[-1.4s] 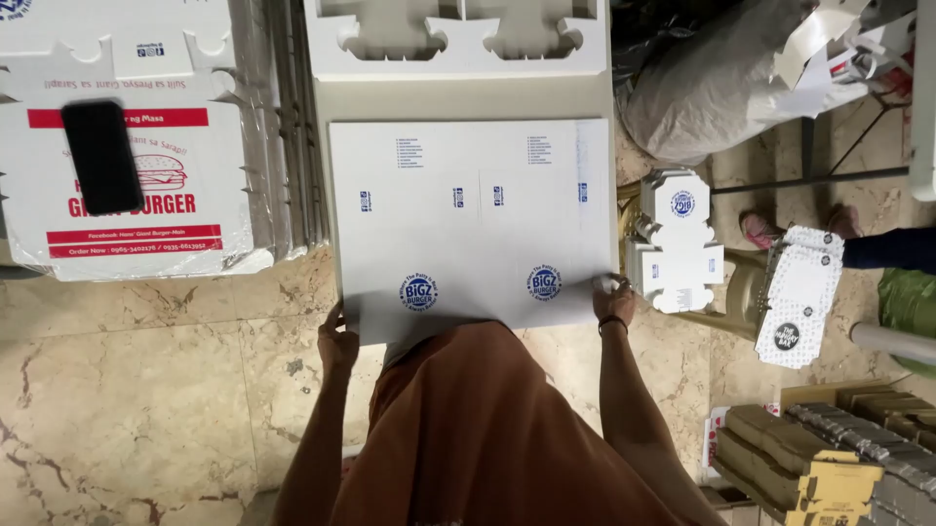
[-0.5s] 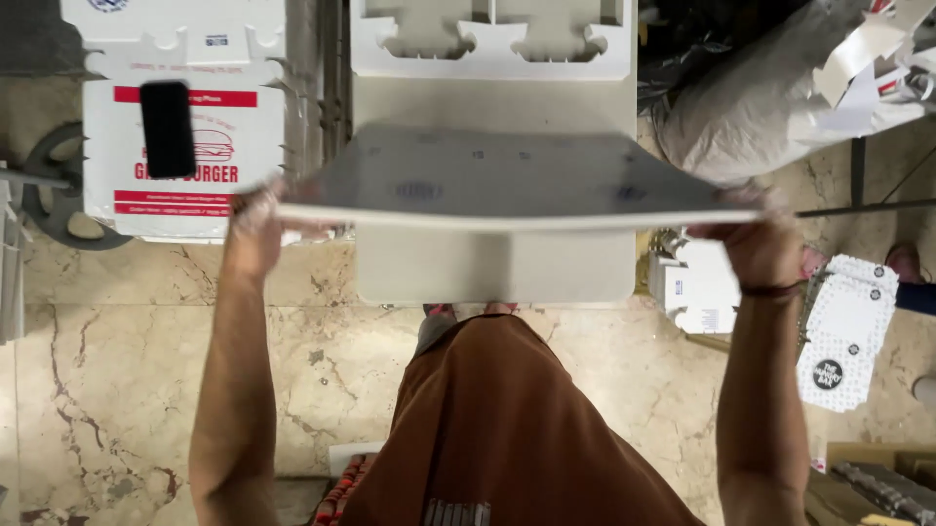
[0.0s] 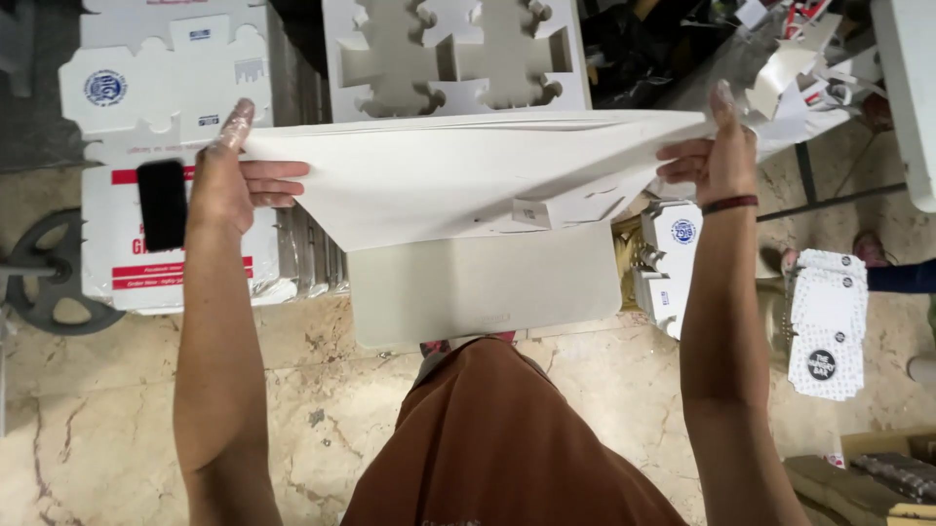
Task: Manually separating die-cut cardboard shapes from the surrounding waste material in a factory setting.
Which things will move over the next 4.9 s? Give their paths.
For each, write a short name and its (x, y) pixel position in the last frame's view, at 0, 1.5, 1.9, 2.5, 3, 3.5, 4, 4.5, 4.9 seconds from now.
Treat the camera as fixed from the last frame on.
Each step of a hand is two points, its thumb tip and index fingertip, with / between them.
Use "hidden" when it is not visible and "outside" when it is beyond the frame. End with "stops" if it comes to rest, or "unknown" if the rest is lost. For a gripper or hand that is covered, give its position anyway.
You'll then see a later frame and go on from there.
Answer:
stack of white die-cut cardboard sheets with blue logos: (475, 175) (470, 263) (465, 270) stops
left hand: (238, 107)/(248, 114) (347, 349)/(325, 331) (450, 330)/(421, 293) (548, 315)/(548, 263) (549, 317)/(545, 267) (528, 326)/(541, 274) (528, 323)/(543, 272) (545, 284)/(543, 251) (552, 269)/(539, 218)
right hand: (721, 90)/(710, 102) (615, 335)/(623, 312) (591, 329)/(584, 326) (585, 329)/(585, 342) (592, 326)/(580, 328) (513, 357)/(509, 350) (526, 347)/(527, 357) (632, 322)/(606, 330) (566, 292)/(576, 299)

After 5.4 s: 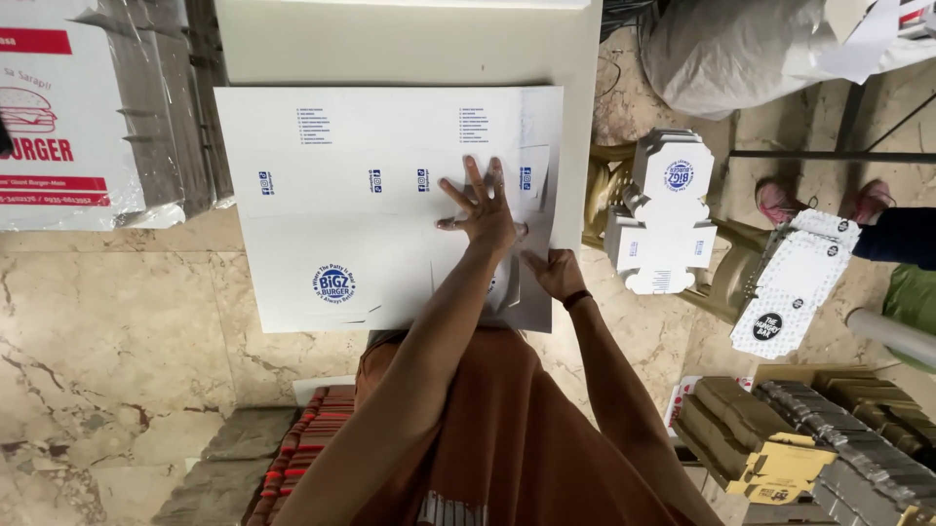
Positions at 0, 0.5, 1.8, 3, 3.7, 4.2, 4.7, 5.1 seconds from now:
left hand: (499, 234)/(495, 164) (503, 235)/(496, 169) (497, 242)/(528, 205) (455, 277)/(483, 219) (375, 297)/(387, 240) (381, 289)/(390, 235) (369, 290)/(379, 232) (354, 293)/(369, 241)
right hand: (524, 254)/(545, 279) (520, 260)/(519, 261) (538, 180)/(550, 187) (420, 315)/(418, 301) (400, 315)/(404, 337) (417, 309)/(422, 321) (360, 333)/(371, 333) (330, 323)/(337, 332)

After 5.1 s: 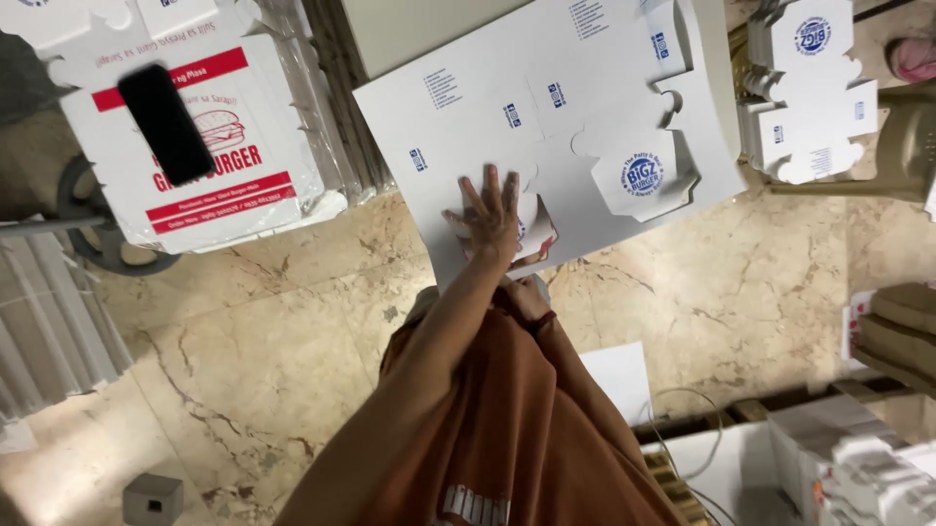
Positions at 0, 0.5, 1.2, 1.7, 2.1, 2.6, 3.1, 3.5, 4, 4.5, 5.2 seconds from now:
stack of white die-cut cardboard sheets with blue logos: (544, 137) (538, 131) (548, 124) (548, 122) (551, 122) (528, 117) (538, 121) (537, 126) (541, 128) (537, 124) (533, 126)
left hand: (506, 227)/(510, 167) (449, 253)/(449, 252) (485, 246)/(476, 249) (464, 238)/(479, 231) (473, 251)/(479, 254) (442, 223)/(443, 235) (424, 191)/(430, 203) (434, 185)/(440, 194) (407, 155)/(425, 170) (465, 254)/(474, 237) (505, 158)/(465, 112)
right hand: (491, 262)/(497, 273) (464, 316)/(473, 309) (447, 205)/(471, 200) (435, 212)/(476, 225) (437, 209)/(479, 218) (432, 204)/(440, 201) (415, 166)/(446, 179) (423, 168)/(437, 163) (435, 173)/(436, 155) (578, 179)/(605, 196) (551, 175)/(575, 186)

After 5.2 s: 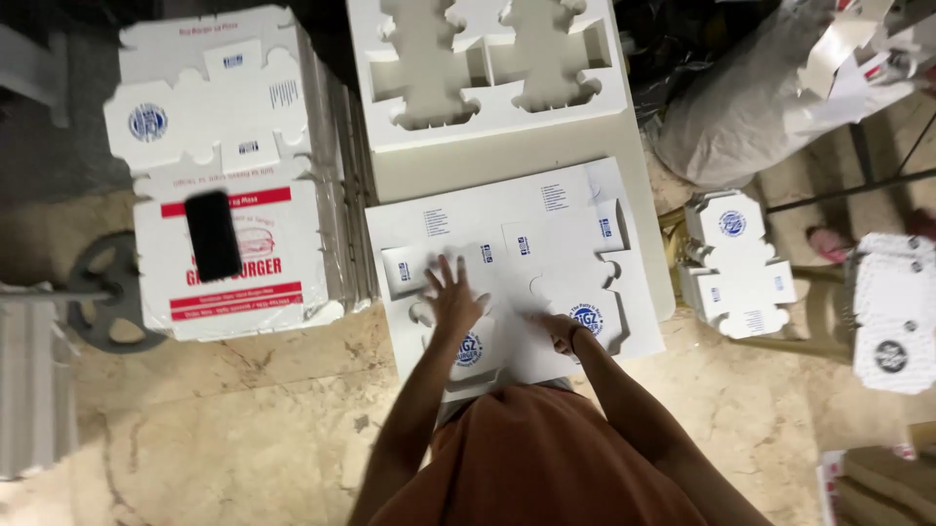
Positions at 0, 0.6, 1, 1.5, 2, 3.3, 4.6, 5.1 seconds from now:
left hand: (485, 298)/(457, 260) (495, 305)/(469, 253) (498, 300)/(465, 257) (485, 296)/(469, 280) (525, 320)/(521, 313) (531, 323)/(536, 321) (501, 323)/(531, 306) (509, 335)/(530, 316)
right hand: (522, 316)/(544, 326) (536, 327)/(535, 331) (533, 303)/(545, 326) (540, 317)/(554, 338) (555, 288)/(559, 305) (539, 276)/(557, 294) (531, 259)/(546, 259) (526, 261)/(546, 263)

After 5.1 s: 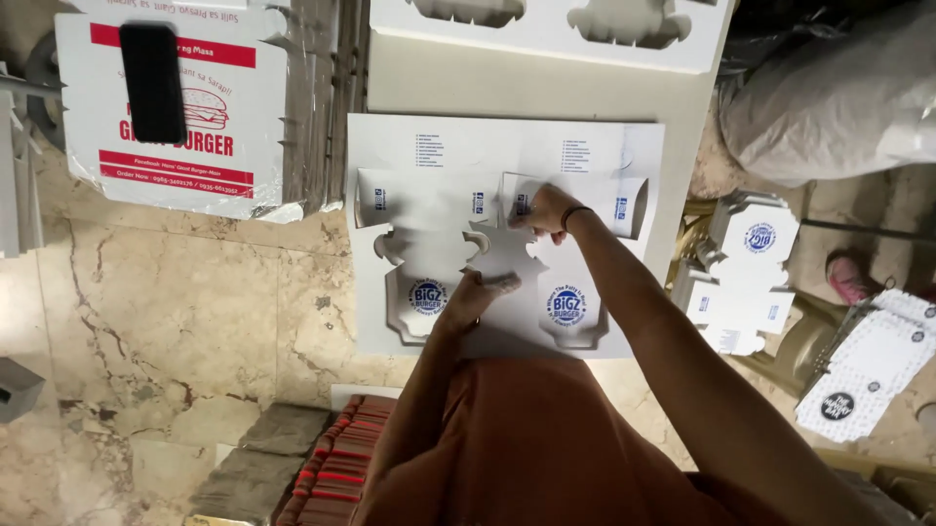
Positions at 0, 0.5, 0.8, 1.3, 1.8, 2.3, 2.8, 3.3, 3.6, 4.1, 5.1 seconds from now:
stack of white die-cut cardboard sheets with blue logos: (497, 234) (497, 243) (490, 237) (497, 235) (495, 251) (496, 275) (559, 313) (627, 267) (513, 217) (496, 243) (504, 230)
left hand: (472, 293)/(500, 279) (501, 292)/(501, 293) (487, 312)/(476, 304) (527, 164)/(531, 122) (531, 168)/(536, 132) (526, 194)/(530, 159) (565, 305)/(553, 278) (459, 336)/(466, 317) (479, 323)/(474, 301) (523, 363)/(525, 351) (604, 296)/(595, 246)
right hand: (513, 227)/(534, 236) (517, 229)/(525, 220) (540, 216)/(546, 231) (558, 364)/(548, 359) (508, 328)/(502, 320) (520, 341)/(508, 330) (572, 374)/(571, 365) (896, 335)/(887, 291) (524, 156)/(535, 114) (694, 278)/(694, 284) (626, 317)/(616, 326)

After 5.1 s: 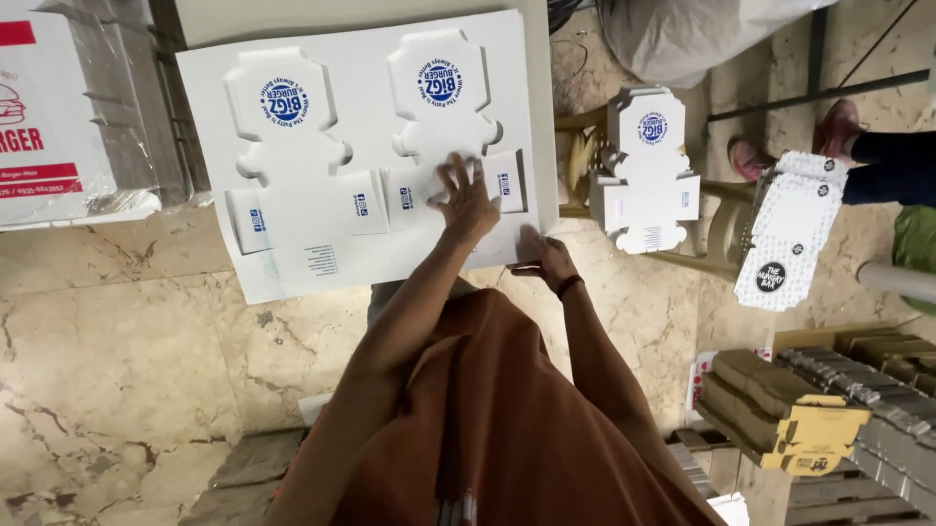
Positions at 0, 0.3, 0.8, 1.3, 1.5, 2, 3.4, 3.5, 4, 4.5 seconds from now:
left hand: (498, 208)/(477, 160) (492, 234)/(477, 173) (496, 238)/(478, 165) (492, 217)/(487, 174) (478, 239)/(487, 189) (448, 224)/(471, 197) (398, 204)/(403, 160) (369, 226)/(342, 164) (365, 223)/(325, 164) (372, 216)/(325, 162)
right hand: (527, 226)/(525, 241) (518, 230)/(509, 245) (527, 248)/(516, 233) (524, 241)/(516, 230) (496, 256)/(491, 249) (474, 231)/(472, 248) (391, 251)/(395, 245) (385, 246)/(392, 239) (371, 249)/(391, 238) (377, 256)/(392, 246)

